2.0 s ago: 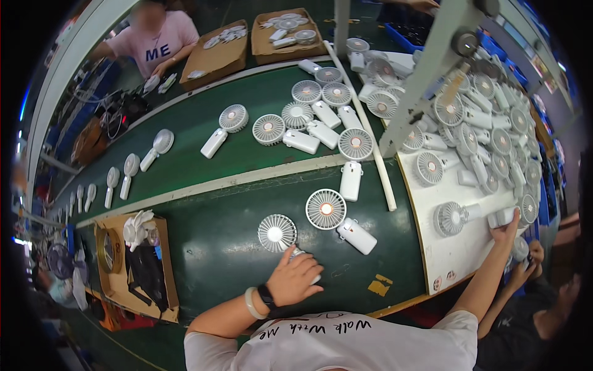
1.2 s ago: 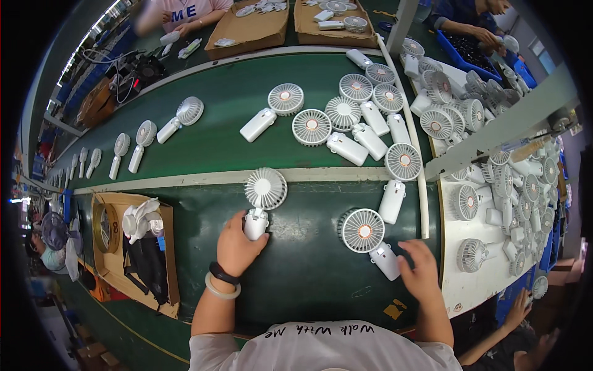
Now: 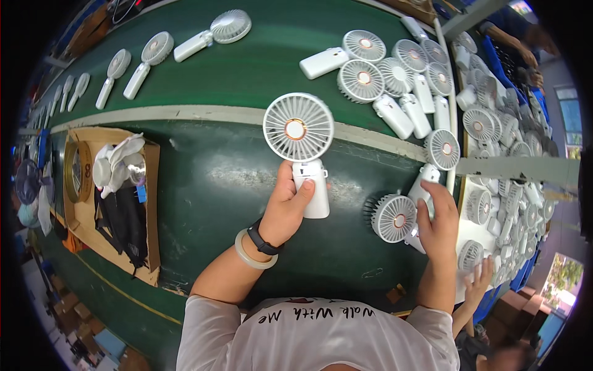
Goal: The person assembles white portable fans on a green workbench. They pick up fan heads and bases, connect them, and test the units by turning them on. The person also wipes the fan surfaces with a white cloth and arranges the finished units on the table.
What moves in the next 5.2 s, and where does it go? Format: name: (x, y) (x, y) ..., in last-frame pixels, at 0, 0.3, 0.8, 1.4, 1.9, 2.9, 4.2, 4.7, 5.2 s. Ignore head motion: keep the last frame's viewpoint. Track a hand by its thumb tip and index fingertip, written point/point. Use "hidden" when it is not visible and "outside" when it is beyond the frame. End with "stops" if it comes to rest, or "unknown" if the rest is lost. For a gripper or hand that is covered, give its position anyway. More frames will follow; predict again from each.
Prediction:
white portable fan: (303, 151) (302, 152) (290, 190) (311, 148) (305, 145) (287, 146) (295, 150) (293, 149) (290, 147)
white portable fan: (401, 223) (400, 224) (260, 196) (194, 180) stops
white portable fan: (372, 94) (372, 94) (372, 94) (372, 94) (368, 95) (369, 122) (320, 117) (317, 116) (310, 114)
white portable fan: (403, 90) (403, 90) (403, 90) (403, 90) (403, 90) (403, 90) (397, 83) (370, 155) (367, 161)
left hand: (315, 180)/(311, 157) (308, 181)/(305, 156) (296, 240)/(296, 192) (316, 174)/(315, 156) (315, 172)/(303, 148) (328, 192)/(319, 157) (328, 200)/(310, 153) (328, 199)/(304, 154) (327, 197)/(301, 151)
right hand: (424, 203)/(427, 184) (422, 245)/(431, 222) (308, 238)/(304, 207) (385, 157)/(390, 138) (374, 127)/(383, 109) (363, 147)/(357, 132) (401, 114)/(414, 97) (377, 195)/(370, 196) (346, 205)/(384, 170)

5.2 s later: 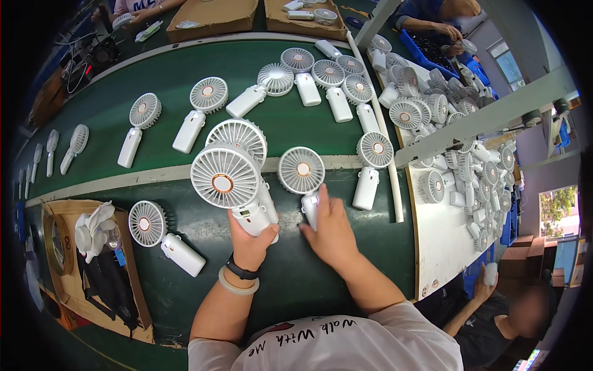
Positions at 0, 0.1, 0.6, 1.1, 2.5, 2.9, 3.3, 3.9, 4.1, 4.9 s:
white portable fan: (234, 190) (232, 191) (233, 194) (232, 194) (233, 193) (234, 193) (231, 195) (241, 205) (266, 211) (432, 248)
white portable fan: (244, 158) (243, 159) (251, 163) (250, 164) (251, 164) (250, 164) (246, 162) (255, 162) (279, 168) (436, 227)
white portable fan: (306, 184) (302, 173) (318, 144) (324, 148) (310, 148) (309, 152) (308, 161) (308, 165) (304, 149) (444, 217)
white portable fan: (202, 109) (202, 109) (202, 109) (202, 109) (202, 109) (202, 109) (202, 109) (202, 109) (202, 109) (262, 102)
left hand: (277, 224)/(246, 192) (276, 225)/(246, 191) (276, 233)/(254, 195) (274, 232)/(253, 195) (275, 230)/(254, 195) (277, 231)/(255, 196) (277, 230)/(254, 195) (288, 239)/(271, 200) (292, 248)/(285, 211) (261, 129)/(257, 120)
right hand: (300, 228)/(325, 187) (310, 207)/(313, 185) (350, 161)/(313, 165) (316, 204)/(310, 160) (311, 190)/(305, 173) (329, 177)/(303, 169) (309, 185)/(302, 173) (303, 191)/(298, 173) (298, 208)/(289, 171) (430, 264)/(451, 236)

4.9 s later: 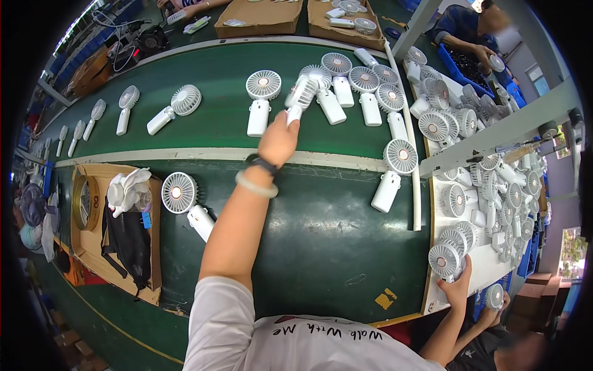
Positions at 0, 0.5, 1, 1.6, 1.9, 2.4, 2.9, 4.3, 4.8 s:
white portable fan: (446, 264) (454, 246) (454, 246) (454, 246) (454, 246) (454, 246) hidden hidden hidden
white portable fan: (453, 244) (466, 231) stops
white portable fan: (462, 235) (468, 226) (475, 214) (475, 214) hidden hidden hidden hidden hidden
white portable fan: (299, 99) (299, 169) (268, 174) (269, 177) (267, 179) (270, 178) (267, 181) (265, 170) (262, 172)
white portable fan: (396, 171) (396, 171) (396, 170) (385, 203) (374, 191) (357, 195) (340, 147) (330, 156) (331, 157)
left hand: (297, 125)/(295, 116) (282, 201)/(303, 188) (288, 204)/(286, 188) (291, 206)/(287, 186) (290, 206)/(285, 183) (292, 205)/(289, 185) (273, 205)/(286, 189) (296, 220)/(290, 202) (297, 221)/(291, 203)
right hand: (441, 280)/(466, 255) (437, 241)/(446, 220) (376, 201)/(384, 187) (410, 225)/(409, 212) (382, 220)/(395, 198) (371, 217)/(374, 198) (364, 171)/(336, 164) (325, 180)/(321, 167) (323, 181)/(323, 163)

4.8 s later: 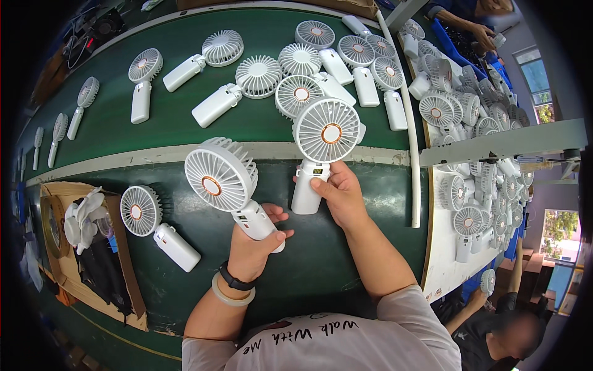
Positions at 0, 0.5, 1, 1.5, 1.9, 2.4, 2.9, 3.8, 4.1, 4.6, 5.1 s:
white portable fan: (233, 191) (220, 192) (219, 193) (220, 192) (220, 195) (197, 206) (196, 217) (200, 206) (212, 199) stops
white portable fan: (322, 150) (250, 174) (249, 173) (249, 171) (247, 171) (215, 177) (210, 179) (218, 174) (235, 171) stops
white portable fan: (306, 100) (306, 100) (319, 115) (325, 117) (352, 142) outside outside stops
white portable fan: (244, 86) (244, 86) (244, 86) (244, 86) (244, 86) (244, 86) (256, 106) (370, 205) (359, 157) (349, 145) (337, 153)
left hand: (283, 233)/(273, 209) (263, 241)/(248, 187) (270, 239)/(247, 186) (272, 238)/(244, 186) (275, 235)/(246, 193) (257, 232)/(216, 193) (262, 236)/(214, 199) (263, 232)/(225, 194) (271, 234)/(237, 196) stops
right hand: (311, 181)/(309, 155) (290, 211)/(289, 169) (346, 140)/(357, 111) (347, 159)/(371, 127) (346, 185)/(340, 170) (315, 22)/(315, 14) (232, 137)/(212, 113) (374, 231)/(390, 208) (379, 178)/(342, 167) (373, 166)/(332, 150) (322, 187)/(316, 169)

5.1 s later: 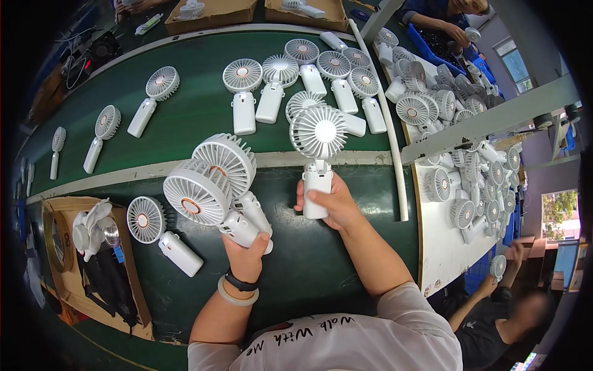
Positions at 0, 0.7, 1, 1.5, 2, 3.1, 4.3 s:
white portable fan: (212, 204) (214, 206) (214, 205) (227, 203) (266, 217) (442, 217) (441, 221)
white portable fan: (232, 179) (233, 179) (233, 179) (256, 181) (301, 189) (456, 211) (444, 218)
white portable fan: (318, 154) (310, 157) (315, 158) (313, 160) (280, 155) (463, 197) (454, 200)
white portable fan: (243, 91) (243, 91) (243, 91) (243, 91) (243, 91) (305, 171) (240, 194)
white portable fan: (315, 110) (315, 110) (315, 110) (315, 110) (315, 110) (315, 110) (309, 131)
left hand: (266, 234)/(233, 201) (268, 234)/(235, 205) (267, 235)/(233, 206) (278, 241)/(260, 206) (311, 257)/(299, 215) (271, 207)/(283, 191) (270, 216)/(264, 192)
right hand: (310, 189)/(304, 174) (312, 181)/(307, 162) (312, 183)/(310, 161) (307, 188)/(308, 159) (308, 237)/(290, 183) (451, 231)/(468, 219) (351, 146)/(345, 140)

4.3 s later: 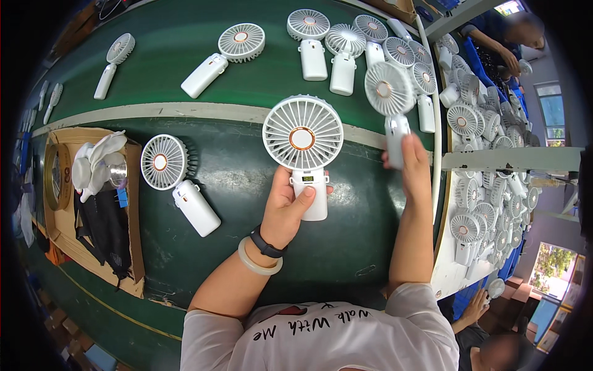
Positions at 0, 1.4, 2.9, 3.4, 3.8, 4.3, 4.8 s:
white portable fan: (305, 154) (286, 159) (281, 168) (330, 208) (313, 242) (280, 207) (275, 180)
white portable fan: (392, 108) (370, 126) (350, 140) (355, 162) (327, 181) (290, 146) (288, 129)
white portable fan: (229, 56) (229, 56) (229, 56) (229, 56) (271, 59) (361, 160) (389, 118)
left hand: (312, 186)/(308, 159) (324, 210)/(313, 184) (325, 223)/(307, 160) (339, 220)/(349, 200) (327, 226)/(329, 206) (318, 216)/(314, 190) (315, 211)/(300, 177)
right hand: (403, 136)/(396, 128) (390, 145)/(354, 135) (338, 181)/(345, 143) (327, 122)/(322, 106) (252, 95)/(232, 83) (362, 223)/(362, 207) (393, 151)/(365, 134)

